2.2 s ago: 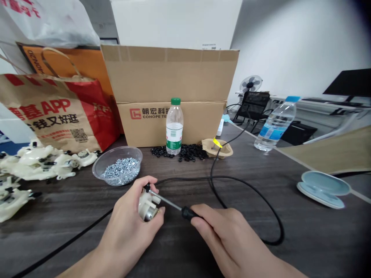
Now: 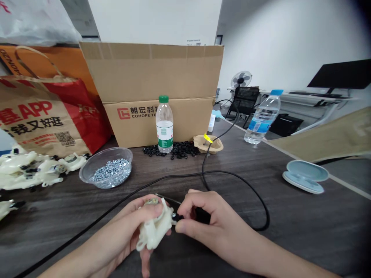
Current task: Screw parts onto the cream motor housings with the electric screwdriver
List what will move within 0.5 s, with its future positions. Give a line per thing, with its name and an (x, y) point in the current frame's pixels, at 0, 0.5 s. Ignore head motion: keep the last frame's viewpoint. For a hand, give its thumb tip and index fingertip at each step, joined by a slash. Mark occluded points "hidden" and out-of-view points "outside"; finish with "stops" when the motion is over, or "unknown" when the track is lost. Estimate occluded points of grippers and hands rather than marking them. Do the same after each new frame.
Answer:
small black plastic clip: (176, 218) (175, 226)
small silver screw: (174, 215) (173, 224)
right hand: (173, 224)/(184, 229) (170, 231)/(172, 239)

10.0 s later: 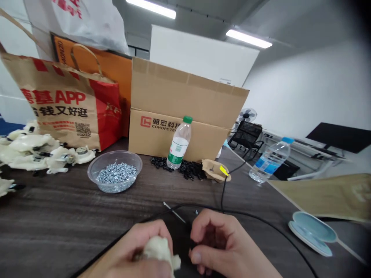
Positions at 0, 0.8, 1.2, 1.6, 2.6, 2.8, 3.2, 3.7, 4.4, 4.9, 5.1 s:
cream motor housing: (158, 253) (157, 260) (157, 267) (156, 272) (153, 265) (153, 262) (154, 262) (156, 260) (158, 263) (158, 268) (156, 266)
small black plastic clip: (192, 246) (190, 239) (182, 251) (180, 259) (175, 248) (174, 244) (176, 243) (176, 241) (175, 239) (179, 249) (178, 246)
small silver screw: (197, 212) (197, 212) (197, 212) (197, 212) hidden hidden (184, 247) (178, 253) (175, 252) (174, 255) (174, 249)
left hand: (171, 256)/(165, 256) outside/(167, 245) outside/(172, 250) outside/(192, 240) outside/(185, 249) outside/(182, 240) outside/(184, 240) outside/(186, 239) outside/(179, 226) outside/(180, 220) outside/(186, 226)
right hand: (183, 263)/(190, 244) (184, 247)/(184, 239) (178, 256)/(177, 257) (177, 264)/(188, 270) (201, 215)/(194, 218) (200, 213)/(195, 218) (185, 247)/(184, 261) (177, 252)/(176, 265) (174, 254)/(176, 239) (175, 259)/(164, 245) (174, 252)/(167, 247)

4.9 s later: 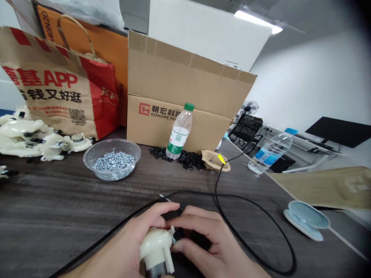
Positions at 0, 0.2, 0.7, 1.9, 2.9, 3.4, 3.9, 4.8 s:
cream motor housing: (157, 251) (155, 249) (151, 228) (153, 250) (142, 211) (142, 209) (142, 208) (151, 238)
small black plastic clip: (178, 233) (177, 230) (173, 228) (174, 230) (158, 195) (158, 193) (157, 193) (168, 224)
small silver screw: (173, 239) (173, 234) (155, 249) (155, 249) (155, 249) (155, 249) (167, 269) (179, 230)
left hand: (171, 277)/(179, 207) outside/(185, 212) (168, 244)/(167, 204) outside/(177, 227) (166, 225)/(166, 192) (168, 217)/(165, 188) (165, 216)/(164, 188) (166, 268)/(178, 227)
right hand: (174, 242)/(163, 230) (173, 236)/(166, 232) (175, 232)/(168, 234) (174, 231)/(175, 232) (160, 253)/(152, 248) (150, 265)/(142, 252) (159, 274)/(159, 270) (170, 231)/(170, 239)

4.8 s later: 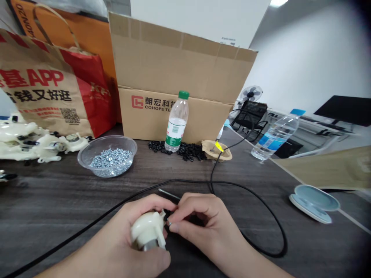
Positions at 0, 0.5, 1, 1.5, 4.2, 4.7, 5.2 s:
cream motor housing: (148, 231) (151, 239) (151, 245) (150, 248) (130, 192) (135, 195) (138, 202)
black-handled screwdriver: (181, 200) (181, 200) (181, 200) (181, 200) hidden hidden (208, 179)
small black plastic clip: (166, 216) (171, 218) (173, 223) (173, 225) (140, 173) (144, 173) (154, 183)
small silver screw: (168, 223) (170, 229) (173, 237) (172, 235) (143, 176) (165, 185) (165, 185)
left hand: (164, 259)/(177, 218) (161, 265)/(170, 194) (158, 273)/(170, 191) (162, 277)/(177, 201) (148, 194)/(147, 168) (147, 198)/(147, 170) (150, 210)/(159, 180)
right hand: (168, 223)/(167, 231) (168, 235)/(165, 209) (169, 240)/(160, 225) (170, 239)/(161, 232) unknown

